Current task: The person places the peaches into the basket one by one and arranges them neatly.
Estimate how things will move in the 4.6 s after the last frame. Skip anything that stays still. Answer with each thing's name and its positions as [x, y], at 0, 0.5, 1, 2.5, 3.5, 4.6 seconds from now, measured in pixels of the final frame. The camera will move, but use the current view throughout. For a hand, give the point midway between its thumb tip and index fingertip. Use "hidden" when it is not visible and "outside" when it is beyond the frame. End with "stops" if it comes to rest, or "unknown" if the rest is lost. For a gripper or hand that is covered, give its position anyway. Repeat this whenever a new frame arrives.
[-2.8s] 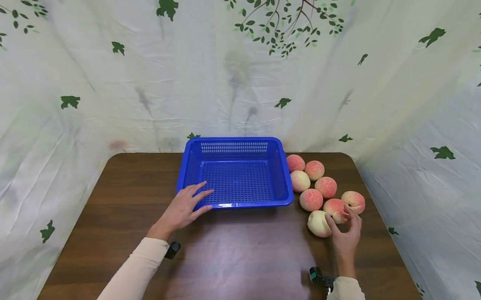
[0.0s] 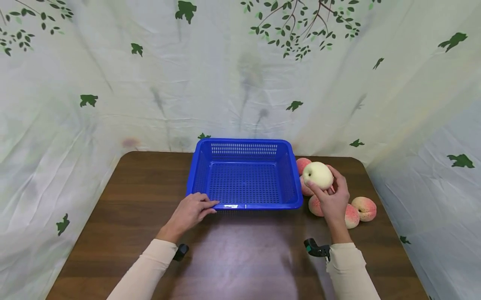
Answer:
pale cream peach: [318, 176] [291, 151] [267, 145] [219, 164] stops
right hand: [311, 174] [285, 147] [259, 142] [213, 163] [210, 161] [255, 156]

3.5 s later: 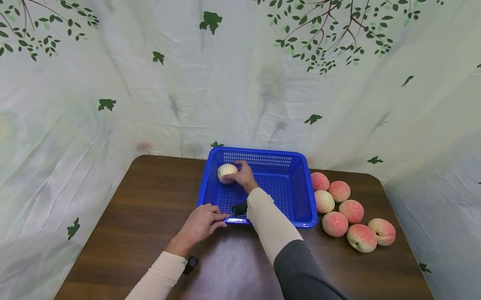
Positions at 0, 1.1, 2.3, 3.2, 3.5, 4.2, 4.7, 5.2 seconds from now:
right hand: [223, 169] [270, 167] [363, 199] [374, 229] [365, 232] [358, 232] [357, 233] [361, 236]

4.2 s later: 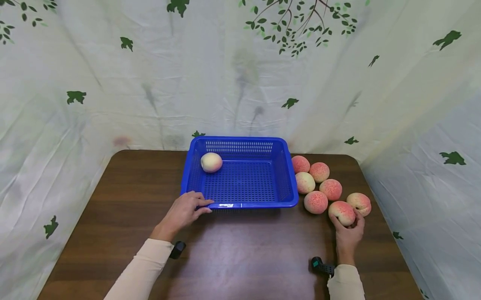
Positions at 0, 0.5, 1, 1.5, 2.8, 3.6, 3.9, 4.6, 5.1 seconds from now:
pink and cream peach: [342, 213] [341, 214] [343, 215] [346, 211] [305, 166] [263, 144] [250, 144] [236, 158] [232, 163]
right hand: [335, 210] [335, 211] [338, 213] [342, 209] [301, 162] [257, 140] [245, 140] [230, 156] [226, 161]

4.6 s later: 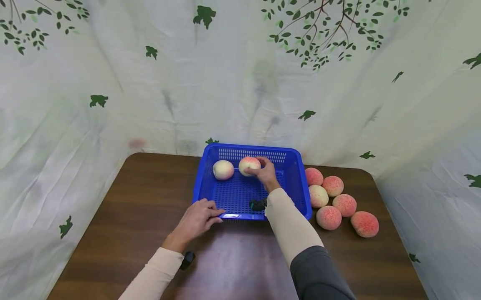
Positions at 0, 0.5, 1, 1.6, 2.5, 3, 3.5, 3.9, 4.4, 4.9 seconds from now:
right hand: [243, 164] [239, 168] [239, 168] [239, 169] [245, 164] [260, 160] [284, 166] [312, 172] [344, 184] [364, 197]

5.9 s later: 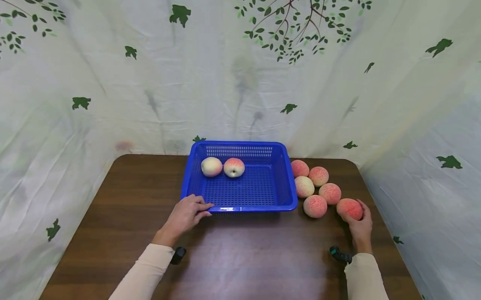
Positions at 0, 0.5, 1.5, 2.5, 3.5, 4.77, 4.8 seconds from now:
red and yellow peach: [349, 210] [350, 209] [356, 195] [320, 169] [267, 153] [254, 165] [254, 166]
right hand: [343, 204] [344, 204] [353, 189] [315, 164] [261, 150] [249, 164] [249, 164]

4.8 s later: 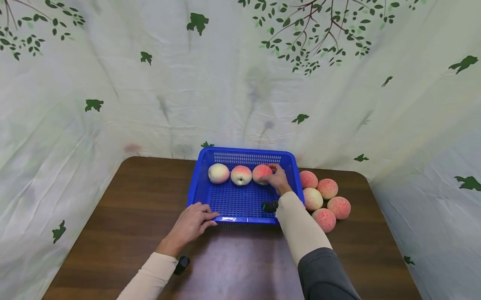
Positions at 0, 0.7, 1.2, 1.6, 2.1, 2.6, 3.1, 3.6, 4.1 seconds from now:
right hand: [257, 172] [256, 172] [260, 166] [268, 162] [290, 168] [313, 181] [327, 200] [327, 210] [320, 215]

